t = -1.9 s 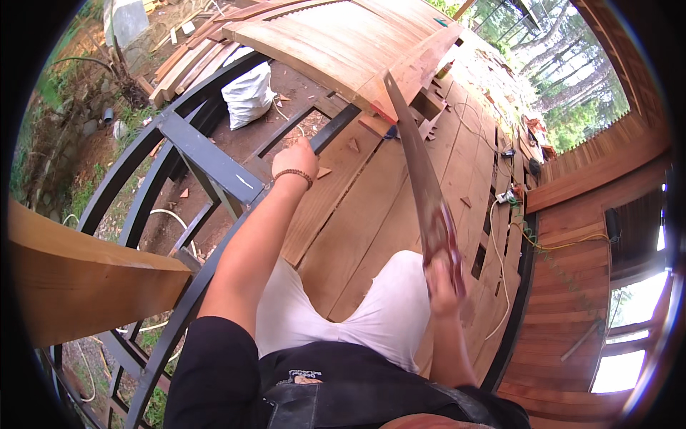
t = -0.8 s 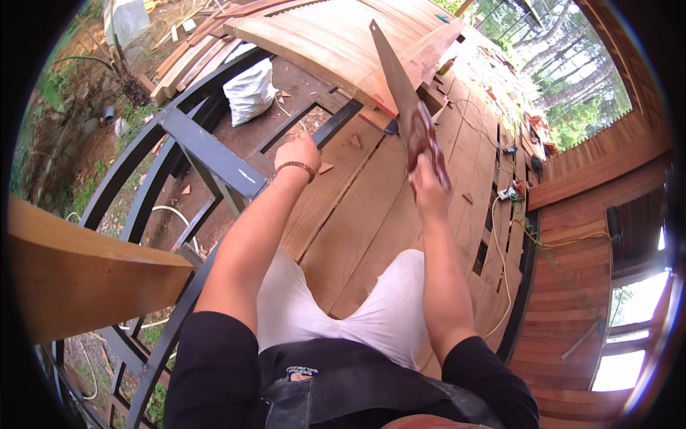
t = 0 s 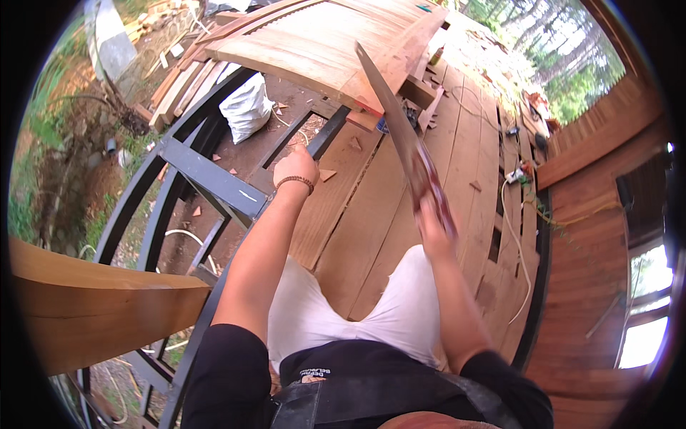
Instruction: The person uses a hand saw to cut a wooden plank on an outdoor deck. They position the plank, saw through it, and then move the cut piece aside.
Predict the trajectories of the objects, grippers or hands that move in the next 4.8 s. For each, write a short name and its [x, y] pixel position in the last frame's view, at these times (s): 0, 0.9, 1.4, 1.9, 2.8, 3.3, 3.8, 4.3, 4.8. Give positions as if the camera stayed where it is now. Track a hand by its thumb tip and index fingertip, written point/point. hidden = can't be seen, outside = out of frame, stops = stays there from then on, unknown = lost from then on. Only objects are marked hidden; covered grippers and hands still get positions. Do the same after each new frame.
hand saw with brown handle: [406, 142] [401, 105] [402, 101] [396, 129] [396, 169] [413, 204] [415, 196] [403, 142] [396, 111]
left hand: [317, 160]/[300, 155] [314, 161]/[296, 155] [314, 159]/[296, 154] [307, 160]/[290, 155] [307, 168]/[289, 163] [303, 159]/[285, 155] [308, 160]/[290, 152] [313, 159]/[296, 153] [315, 159]/[297, 154]
right hand: [420, 178]/[416, 178] [415, 169]/[414, 170] [412, 162]/[410, 166] [410, 193]/[409, 189] [416, 223]/[414, 222] [422, 246]/[421, 241] [422, 218]/[419, 217] [420, 222]/[424, 208] [410, 177]/[409, 182]

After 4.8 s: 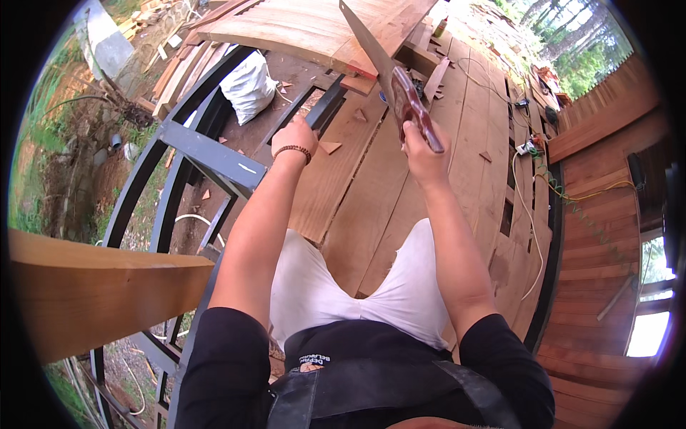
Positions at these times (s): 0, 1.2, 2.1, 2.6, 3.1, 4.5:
hand saw with brown handle: [390, 77] [402, 105] [399, 113] [447, 172] [425, 167] [431, 173]
left hand: [314, 132]/[295, 129] [314, 137]/[295, 130] [313, 133]/[296, 128] [312, 123]/[287, 108] [344, 73]/[332, 68] [331, 72]/[323, 70]
right hand: [410, 143]/[409, 148] [418, 173]/[415, 174] [420, 183]/[417, 185] [451, 275]/[451, 276] [439, 245]/[442, 249] [446, 252]/[450, 252]

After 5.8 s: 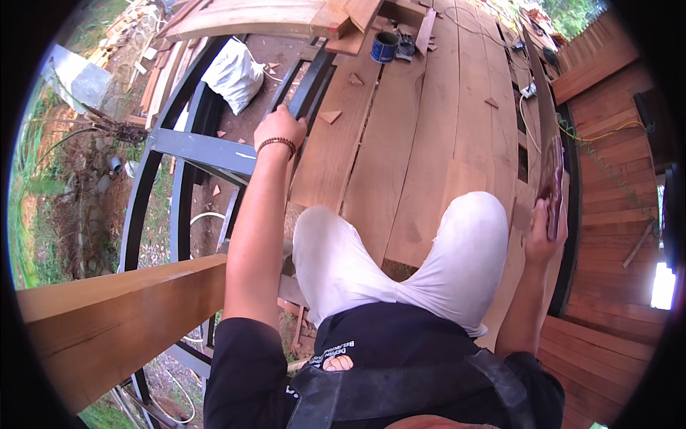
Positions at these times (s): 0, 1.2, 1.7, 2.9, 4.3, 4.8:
hand saw with brown handle: [549, 134] [421, 127] [423, 133] stops
narrow wooden plank with pointed end: [426, 31] [426, 31] [430, 32] [427, 62] [361, 65] [349, 85]
left hand: [302, 119]/[282, 116] [286, 141]/[268, 138] [274, 164]/[252, 162] [271, 181]/[258, 174] [314, 124]/[295, 123] [311, 121]/[294, 121]
right hand: [540, 201]/[539, 200] [418, 144]/[420, 142] [417, 66]/[424, 68] [417, 96]/[414, 98] [411, 113]/[417, 82] [413, 119]/[422, 88]

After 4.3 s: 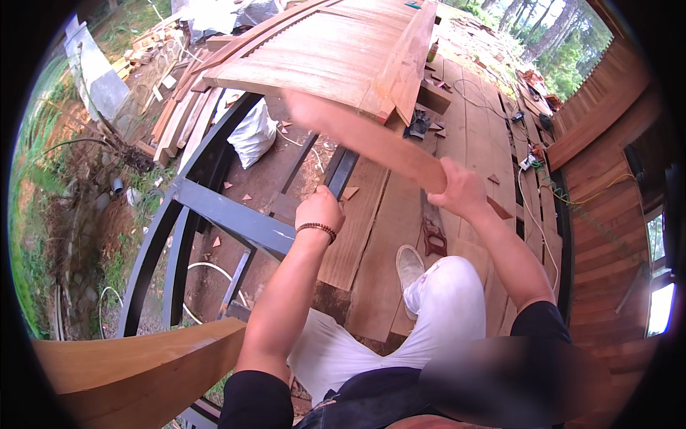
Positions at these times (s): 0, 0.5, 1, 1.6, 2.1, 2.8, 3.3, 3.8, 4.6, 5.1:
hand saw with brown handle: [431, 214] [431, 214] [431, 214] [431, 214] [431, 214] [431, 214] [431, 214] [431, 214] [427, 209] [492, 253]
narrow wooden plank with pointed end: [394, 153] [383, 172] [392, 171] [463, 233] [415, 194] [485, 205] [432, 89] [358, 61] [352, 60] [352, 60]
small wooden offcut: [383, 67] [383, 67] [383, 67] [383, 67] [383, 67] [383, 67] [362, 79] [400, 348] hidden hidden
left hand: [340, 203]/[320, 199] [337, 200]/[319, 197] [340, 200]/[320, 195] [333, 201]/[312, 197] [321, 211]/[300, 205] [329, 217]/[308, 203] [350, 102]/[343, 96] [365, 312]/[363, 315] [404, 425]/[390, 413] [379, 425]/[364, 413]
right hand: [430, 200]/[439, 171] [433, 206]/[444, 178] [437, 216]/[449, 188] [453, 263]/[466, 261] [410, 226]/[426, 218] [487, 260]/[500, 250] [428, 130]/[444, 132] [370, 94]/[370, 90] [423, 256]/[422, 254] [482, 314]/[484, 304]

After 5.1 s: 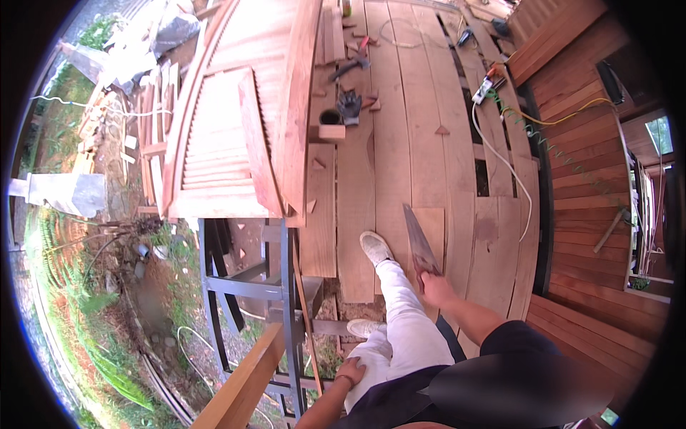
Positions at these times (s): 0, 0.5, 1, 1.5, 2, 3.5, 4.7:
hand saw with brown handle: [419, 247] [461, 220] [497, 194] [530, 169] hidden outside outside
left hand: [365, 366]/[359, 358] [325, 371]/[323, 371] [317, 314]/[318, 317] [366, 214]/[369, 220] [366, 64]/[369, 70] outside outside
right hand: [423, 287]/[426, 279] [463, 358]/[463, 355] [484, 291]/[483, 291] [530, 178]/[531, 183] [520, 134]/[525, 143] outside outside

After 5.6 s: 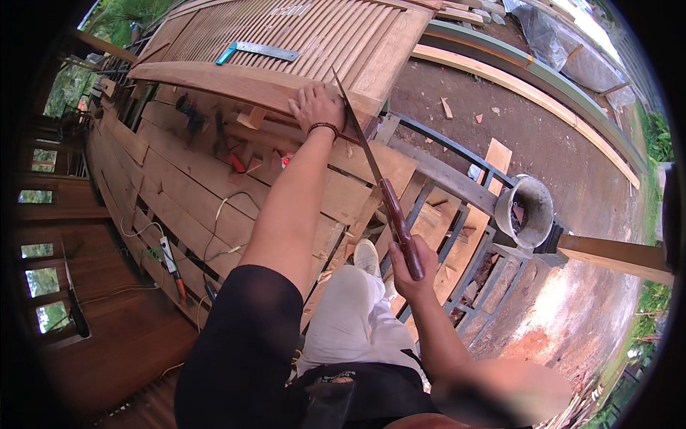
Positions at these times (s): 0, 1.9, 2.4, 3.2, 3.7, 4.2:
hand saw with brown handle: [378, 177] [357, 187] [361, 202] [359, 197] [368, 216] [387, 208]
left hand: [336, 96]/[320, 84] [322, 100]/[309, 89] [322, 95]/[310, 86] [316, 98]/[306, 88] [321, 100]/[308, 91] [323, 99]/[317, 96]
right hand: [390, 245]/[398, 250] [367, 273]/[376, 275] [376, 287]/[384, 287] [374, 281]/[380, 280] [385, 301]/[387, 300] [401, 290]/[404, 290]

